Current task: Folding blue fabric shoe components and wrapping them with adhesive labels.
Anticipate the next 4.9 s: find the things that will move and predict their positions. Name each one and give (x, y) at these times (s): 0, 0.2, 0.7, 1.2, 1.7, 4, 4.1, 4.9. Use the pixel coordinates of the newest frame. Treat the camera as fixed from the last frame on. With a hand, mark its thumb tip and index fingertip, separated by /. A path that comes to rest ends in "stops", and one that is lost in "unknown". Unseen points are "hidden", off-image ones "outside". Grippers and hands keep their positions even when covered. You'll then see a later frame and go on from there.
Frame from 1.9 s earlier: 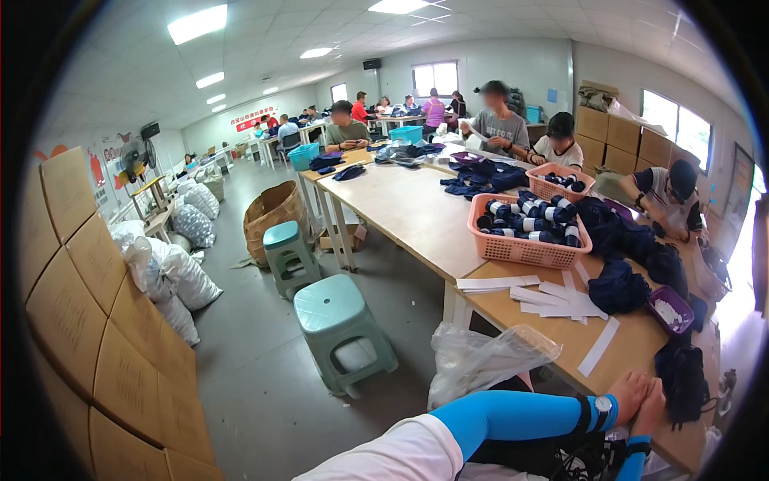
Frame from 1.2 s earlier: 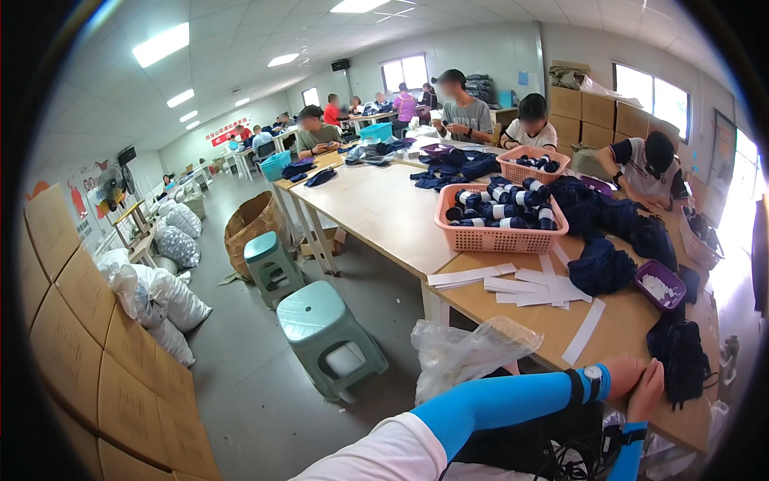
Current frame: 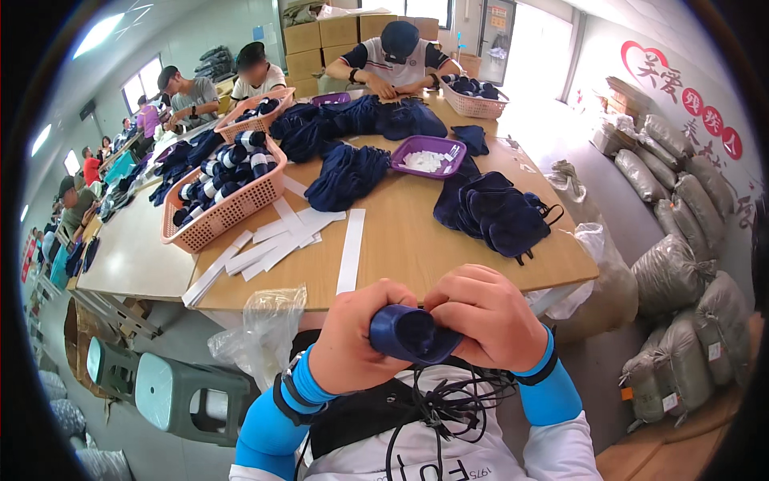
navy fabric bundle with white logo: (411, 334) (403, 348) (402, 340) (404, 353) (415, 338) (410, 271) (410, 271) (416, 265)
left hand: (426, 347)/(413, 312) (420, 369)/(403, 334) (437, 391)/(417, 318) (429, 404)/(421, 311) (422, 400)/(442, 324) (407, 305)/(405, 275) (408, 304)/(407, 275) (409, 304)/(415, 286)
right hand: (434, 352)/(436, 318) (434, 360)/(436, 339) (422, 373)/(449, 343) (430, 362)/(438, 344) (414, 364)/(405, 342) (427, 302)/(430, 279) (429, 301)/(431, 279) (439, 310)/(441, 304)

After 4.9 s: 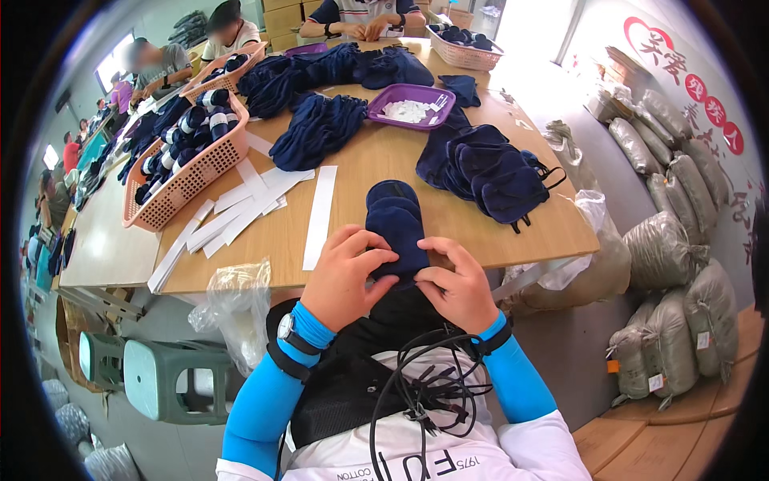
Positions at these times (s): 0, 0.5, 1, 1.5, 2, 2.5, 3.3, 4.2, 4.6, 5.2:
navy fabric bundle with white logo: (395, 231) (395, 229) (388, 229) (383, 222) (385, 221) (378, 216) hidden hidden (395, 231) (368, 381)
left hand: (388, 276)/(394, 257) (389, 283)/(392, 268) (396, 272)/(398, 259) (392, 278)/(393, 255) (389, 242)/(384, 240) (389, 247)/(388, 227) (386, 210)/(379, 217) (380, 218)/(377, 206) (392, 252)/(379, 216) (387, 382)/(367, 345)
right hand: (422, 282)/(425, 276) (420, 279)/(425, 270) (416, 270)/(421, 260) (400, 235)/(409, 242) (403, 244)/(409, 239) (394, 210)/(406, 223) (389, 191)/(395, 201) (389, 178)/(395, 185) (411, 201)/(411, 206) (411, 381)/(417, 354)

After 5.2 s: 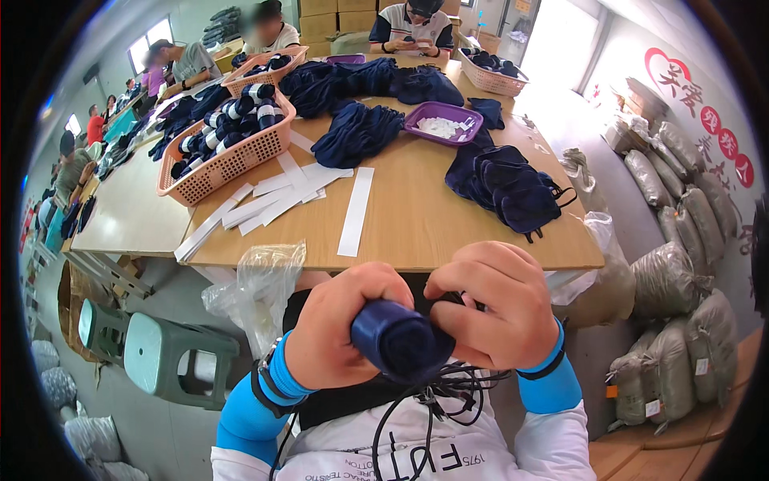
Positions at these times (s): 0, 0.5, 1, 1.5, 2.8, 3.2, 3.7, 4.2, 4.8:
navy fabric bundle with white logo: (401, 340) (414, 381) (422, 315) (442, 278) (429, 246) (439, 223) (453, 190) (465, 171) (404, 80)
white paper label strip with blue border: (356, 212) (356, 212) (356, 212) (356, 212) (356, 212) (359, 207) (380, 234) (388, 186) (397, 209)
left hand: (415, 346)/(407, 304) (423, 388)/(420, 344) (436, 359)/(448, 261) (435, 326)/(403, 223) (409, 294)/(416, 227) (354, 284)/(354, 229) (367, 295)/(379, 283) (361, 252)/(376, 222) (420, 284)/(422, 271)
right hand: (438, 346)/(448, 316) (448, 352)/(457, 343) (416, 330)/(413, 305) (417, 321)/(432, 273) (433, 275)/(415, 227) (441, 235)/(431, 210) (451, 205)/(447, 178) (464, 181)/(460, 159) (406, 97)/(401, 58)

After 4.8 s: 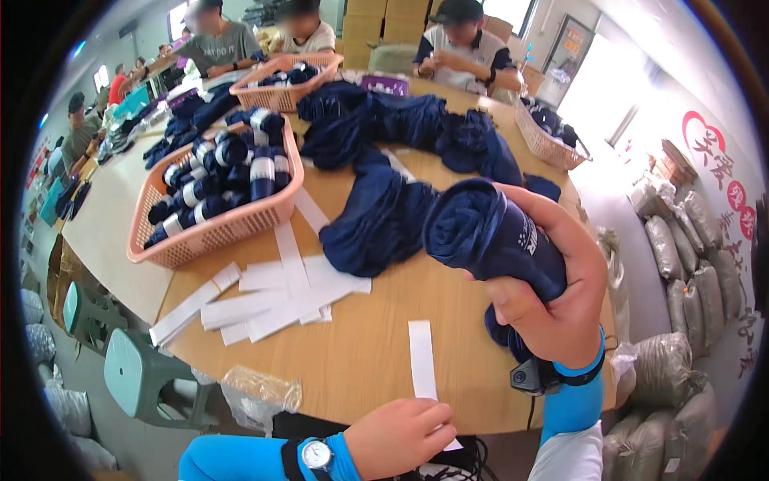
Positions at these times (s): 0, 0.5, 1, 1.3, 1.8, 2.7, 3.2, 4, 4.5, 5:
navy fabric bundle with white logo: (495, 240) (503, 124) (459, 141) (445, 136) (436, 137) (448, 132) (516, 125) (449, 227) (464, 172) (462, 178)
white paper label strip with blue border: (425, 379) (483, 180) (443, 148) (428, 148) (426, 148) (448, 140) (503, 136) (430, 87) (450, 133) (457, 203)
left hand: (431, 445)/(436, 435) (463, 190)/(461, 203) (440, 185)/(412, 194) (457, 174)/(419, 186) (447, 173)/(432, 163) (463, 184)/(443, 164) (483, 184)/(484, 283) (448, 166)/(456, 173) (469, 226)/(479, 151) (445, 191)/(460, 165)
right hand: (491, 283)/(496, 183) (489, 162)/(502, 89) (460, 187)/(458, 108) (449, 188)/(447, 99) (456, 181)/(439, 98) (459, 150)/(448, 105) (532, 134)/(532, 105) (432, 251)/(455, 195) (460, 214)/(497, 158) (450, 217)/(468, 127)

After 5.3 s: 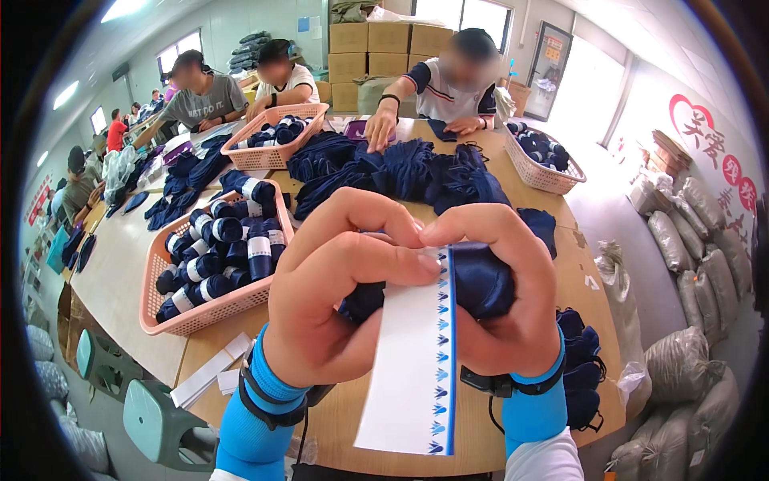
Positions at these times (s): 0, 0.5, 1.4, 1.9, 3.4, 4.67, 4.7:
navy fabric bundle with white logo: (435, 284) (424, 277) (413, 290) (442, 311) (437, 315) (446, 319) (440, 320)
white paper label strip with blue border: (415, 343) (413, 326) (408, 303) (423, 308) (438, 317) (432, 315) (428, 316)
left hand: (423, 294)/(429, 263) (421, 301)/(414, 275) (424, 333)/(409, 284) (423, 353)/(432, 319) (435, 388)/(413, 342) (427, 345)/(418, 342) (421, 334)/(415, 336)
right hand: (425, 303)/(438, 238) (415, 291)/(428, 239) (398, 346)/(442, 254) (395, 383)/(446, 268) (409, 388)/(440, 277) (413, 397)/(434, 284) (410, 392)/(431, 284)

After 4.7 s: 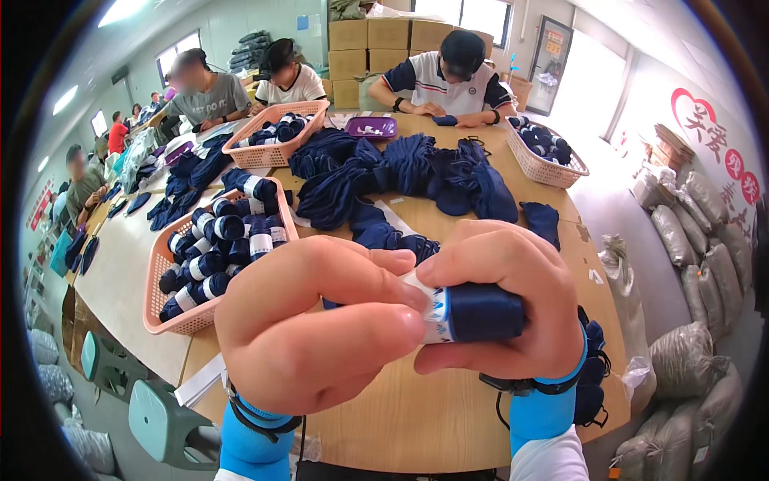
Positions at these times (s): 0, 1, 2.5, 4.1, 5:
navy fabric bundle with white logo: (442, 313) (449, 287) (630, 203) (273, 246) (273, 246)
white paper label strip with blue border: (430, 309) (425, 275) (630, 202) (273, 244) (273, 244)
small stack of navy fabric pieces: hidden hidden hidden (585, 405) (617, 387)
left hand: (423, 327)/(418, 329) (413, 289)/(422, 291) (491, 235)/(502, 219) unknown
right hand: (414, 386)/(433, 277) (412, 334)/(443, 251) (648, 210)/(657, 191) (569, 419)/(591, 380) (604, 417)/(638, 393)

